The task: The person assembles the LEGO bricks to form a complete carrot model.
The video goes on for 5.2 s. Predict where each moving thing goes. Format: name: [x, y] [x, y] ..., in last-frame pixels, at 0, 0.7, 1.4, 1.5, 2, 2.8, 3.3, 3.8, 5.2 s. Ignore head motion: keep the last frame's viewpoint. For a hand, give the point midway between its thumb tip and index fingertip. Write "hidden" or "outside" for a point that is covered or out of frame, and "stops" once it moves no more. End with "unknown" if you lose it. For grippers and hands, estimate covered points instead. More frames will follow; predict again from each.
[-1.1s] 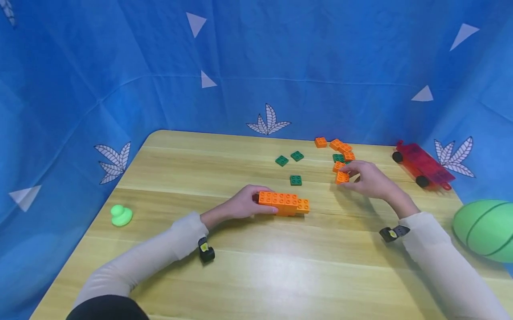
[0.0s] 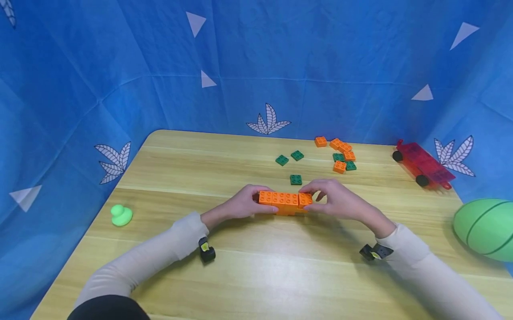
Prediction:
right hand: [303, 200] [302, 202] [303, 202] [302, 202] [303, 204] [300, 204] [301, 203] [301, 203] [337, 168]

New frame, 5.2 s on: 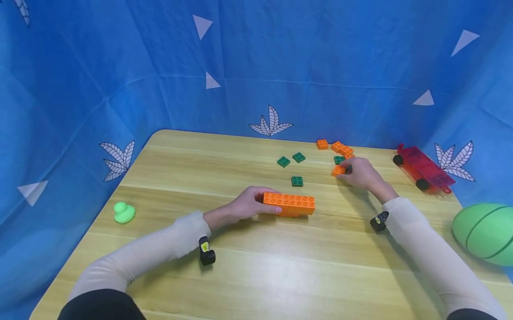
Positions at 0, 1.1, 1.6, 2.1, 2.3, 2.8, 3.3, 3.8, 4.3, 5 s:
orange square brick: [339, 171] [284, 191] [279, 195] stops
orange square brick: [350, 156] [350, 156] [350, 156] [350, 156] [350, 156] [350, 156] [350, 156] [350, 156] [351, 157] [321, 166]
right hand: [338, 171] [284, 193] [279, 197] [278, 199] [278, 199] [279, 200] [281, 196] [344, 157] [350, 158] [321, 167]

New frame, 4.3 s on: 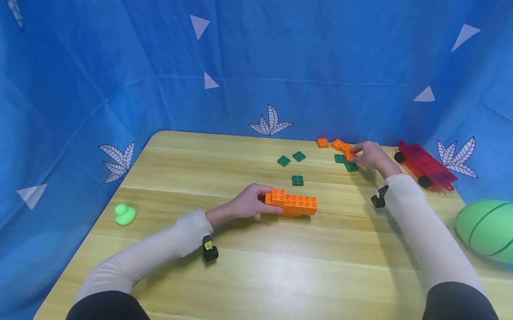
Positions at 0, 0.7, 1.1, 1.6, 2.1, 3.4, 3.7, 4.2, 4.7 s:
orange square brick: [351, 156] [321, 164] [296, 192] [292, 195] stops
orange square brick: [345, 148] [345, 148] [345, 148] [345, 148] [345, 148] [345, 148] [346, 147] [350, 146] [318, 170]
right hand: [350, 156] [321, 165] [295, 194] [290, 199] [291, 199] [347, 150] [351, 146] [349, 147] [317, 172]

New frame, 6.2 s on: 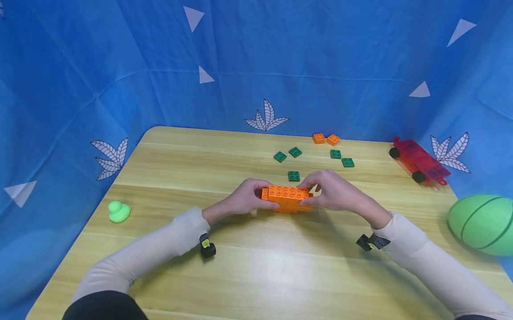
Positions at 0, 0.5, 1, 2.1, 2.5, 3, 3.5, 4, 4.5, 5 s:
orange square brick: [333, 140] [333, 140] [333, 140] [335, 140] [315, 144] [287, 184] [284, 188] stops
right hand: [300, 197] [300, 197] [324, 153] [334, 142] [314, 145] [287, 187] [283, 190] stops

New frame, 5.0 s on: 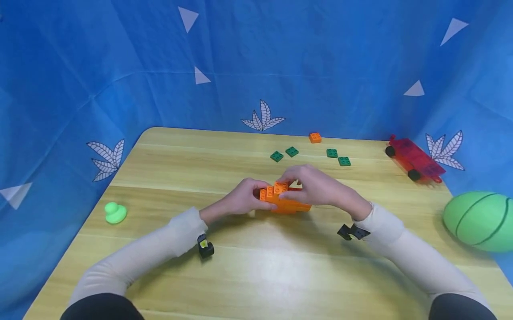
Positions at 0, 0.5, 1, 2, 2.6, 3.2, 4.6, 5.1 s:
orange square brick: [315, 137] [315, 137] [314, 137] [309, 146] [294, 186] [293, 187] [294, 189] [299, 192]
left hand: [278, 203] [279, 203] [278, 202] [279, 202] [278, 202] [278, 202] [277, 186] [291, 173]
right hand: [279, 193] [315, 144] [316, 142] [308, 148] [294, 190] [293, 191] [296, 195] [297, 196]

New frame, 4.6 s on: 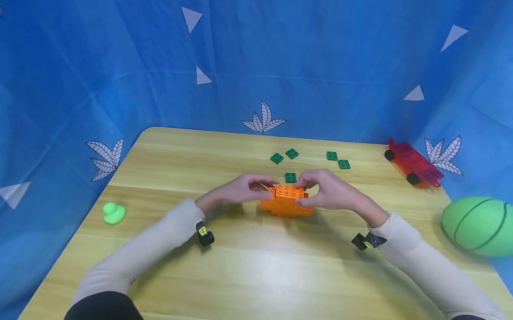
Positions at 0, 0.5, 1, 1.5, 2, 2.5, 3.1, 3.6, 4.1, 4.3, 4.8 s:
green square plate: [290, 178] [290, 178] [286, 180] [277, 175] [279, 188] stops
left hand: [278, 188] [291, 174] [289, 180] [278, 177] [281, 190] [282, 191] [281, 191] [279, 196] [282, 180] [276, 162] [280, 163]

